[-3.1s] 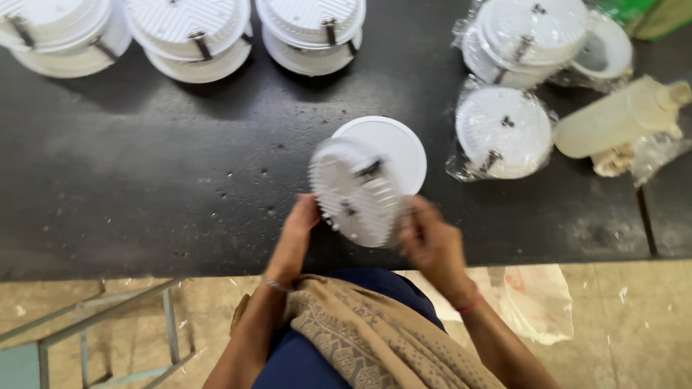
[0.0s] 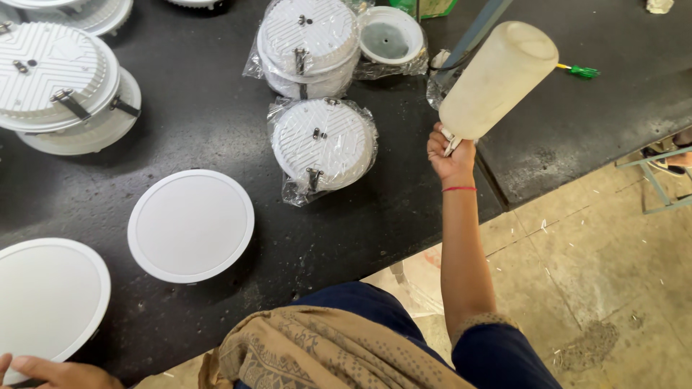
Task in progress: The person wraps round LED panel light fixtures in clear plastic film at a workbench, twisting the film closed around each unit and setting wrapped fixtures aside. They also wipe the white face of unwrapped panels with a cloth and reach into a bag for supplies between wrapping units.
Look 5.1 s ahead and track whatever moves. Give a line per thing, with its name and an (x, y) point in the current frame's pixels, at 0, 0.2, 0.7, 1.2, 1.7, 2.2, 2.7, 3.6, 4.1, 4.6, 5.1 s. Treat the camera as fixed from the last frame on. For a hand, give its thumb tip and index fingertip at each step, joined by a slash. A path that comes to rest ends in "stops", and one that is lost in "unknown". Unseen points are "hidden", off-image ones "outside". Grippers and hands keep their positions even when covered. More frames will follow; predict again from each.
round white LED panel light: (41, 306) (38, 308) (32, 307) (30, 302) (30, 302) (30, 302) (30, 302) (30, 302) (30, 302) (72, 282) (69, 284)
translucent plastic bottle: (496, 82) (503, 70) (444, 79) (446, 98) stops
small white wiping cloth: hidden hidden hidden (312, 100) (190, 236) (195, 234) (157, 264) (227, 210) (124, 301) (59, 290) (27, 253)
left hand: (23, 370)/(3, 355) (21, 372)/(4, 359) (23, 367)/(18, 360) (132, 315)/(123, 310) (191, 261)/(170, 235) (194, 264)/(166, 234) (169, 266)/(168, 238) (185, 264)/(161, 239) (99, 302)/(73, 280) (45, 337)/(9, 312) (44, 337)/(8, 311)
right hand: (461, 119)/(447, 122) (457, 110)/(448, 114) (475, 45)/(483, 46) (345, 119)/(335, 104) (228, 251)/(206, 225) (234, 242)/(205, 235) (211, 265)/(171, 265) (259, 222)/(235, 199) (190, 289)/(144, 287) (115, 284)/(96, 273) (82, 237)/(67, 235)

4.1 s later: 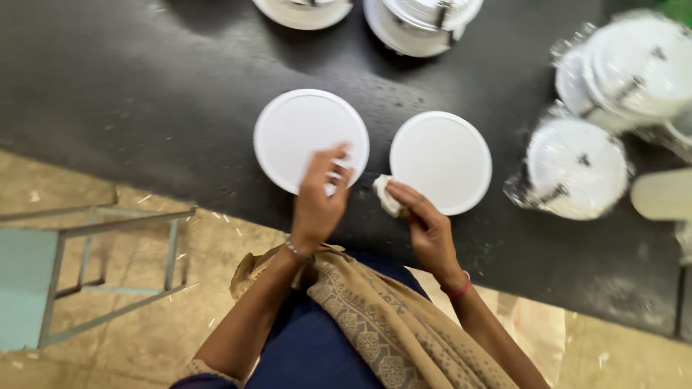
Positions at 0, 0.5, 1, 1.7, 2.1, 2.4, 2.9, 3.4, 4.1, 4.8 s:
small white wiping cloth: (387, 194) (346, 152) (346, 112) (331, 102) (343, 105) (328, 89) (333, 90) (260, 139) (282, 123) (297, 188)
left hand: (349, 176)/(345, 149) (287, 170)/(270, 135) (286, 170)/(270, 134) (283, 170)/(269, 133) (281, 170)/(268, 133) (281, 172)/(267, 133) (282, 171)/(270, 133) (244, 148)/(271, 135) (271, 159)/(268, 129) (272, 160)/(266, 132)
right hand: (409, 214)/(392, 190) (352, 168)/(346, 151) (350, 116)/(342, 108) (340, 108)/(335, 103) (348, 120)/(345, 110) (330, 106)/(328, 95) (331, 106)/(332, 96) (280, 167)/(261, 148) (301, 146)/(283, 127) (325, 206)/(301, 195)

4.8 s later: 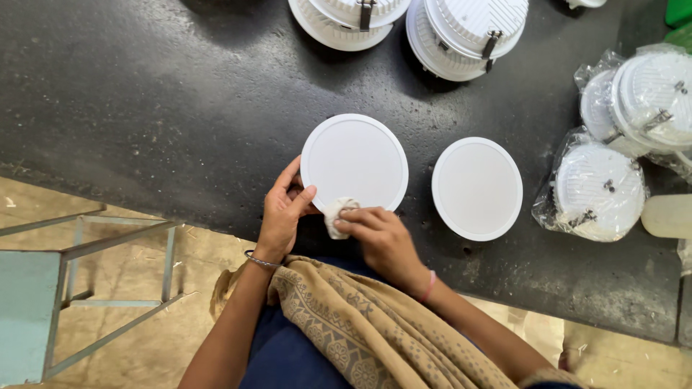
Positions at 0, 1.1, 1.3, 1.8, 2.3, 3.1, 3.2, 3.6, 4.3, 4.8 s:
round white LED panel light: (355, 168) (338, 164) (339, 165) (338, 165) (337, 165) (333, 162) (332, 161) (326, 160) (304, 152) (335, 138)
small white wiping cloth: (341, 216) (372, 132) (369, 127) (333, 110) (381, 154) (378, 176) (367, 207) (381, 237) (438, 260) (564, 271)
left hand: (313, 187)/(304, 156) (322, 157)/(293, 128) (324, 158)/(293, 128) (322, 157)/(291, 127) (322, 157)/(290, 129) (319, 155)/(287, 127) (314, 152)/(282, 127) (292, 178)/(273, 157) (270, 171)/(253, 153) (309, 183)/(285, 157)
right hand: (368, 234)/(346, 224) (389, 140)/(378, 133) (382, 134)/(373, 129) (351, 116)/(344, 116) (395, 160)/(385, 155) (391, 188)/(383, 179) (384, 218)/(372, 209) (395, 244)/(390, 236) (459, 267)/(454, 260) (590, 285)/(588, 276)

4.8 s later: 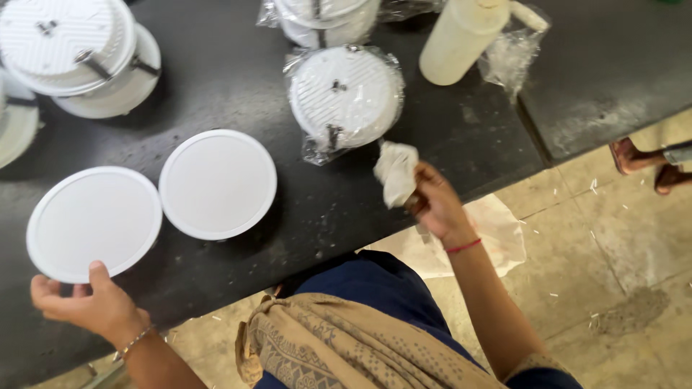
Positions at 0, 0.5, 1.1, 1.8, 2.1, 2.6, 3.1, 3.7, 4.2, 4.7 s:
round white LED panel light: (94, 224) (84, 229) (107, 210) stops
small white wiping cloth: (396, 173) (415, 87) stops
clear plastic film bag: hidden hidden hidden hidden hidden (478, 264) (376, 167) (75, 266) outside outside
left hand: (102, 275)/(44, 277) (93, 267)/(55, 271) (362, 204)/(362, 198) (377, 243)/(384, 238) (362, 254)/(368, 251) (399, 239)/(402, 226) (281, 179)/(286, 178) (0, 345)/outside outside outside
right hand: (416, 171)/(410, 164) (426, 111)/(432, 96) (478, 225)/(477, 223) (411, 261)/(411, 261) (411, 246)/(416, 252) (524, 281)/(536, 281) (465, 154)/(474, 145) (189, 145)/(174, 127) (14, 333)/outside (26, 290)/outside

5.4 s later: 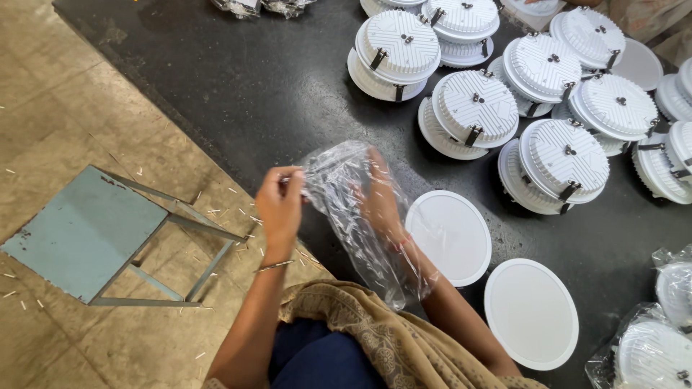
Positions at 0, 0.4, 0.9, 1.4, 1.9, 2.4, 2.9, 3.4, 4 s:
round white LED panel light: (448, 238) (448, 238) (448, 238) (448, 238) (444, 234) (483, 226) (410, 254) (423, 235) (398, 232)
clear plastic film bag: (362, 216) (325, 197) (322, 209) (329, 180) (320, 183) (308, 180) (300, 176) (328, 187) (378, 189)
left hand: (298, 173)/(299, 172) (247, 173)/(242, 169) (329, 142)/(308, 143) (306, 100)/(304, 86) (346, 191)/(321, 158) (365, 213)/(377, 177) (366, 194)/(373, 166) (389, 206)/(389, 208) (454, 257)/(466, 238)
right hand: (356, 195)/(366, 148) (328, 193)/(351, 142) (314, 230)/(316, 188) (343, 220)/(380, 170) (413, 270)/(427, 244) (534, 228)/(525, 226) (469, 255)/(454, 251) (478, 249)/(462, 241) (444, 247)/(437, 243)

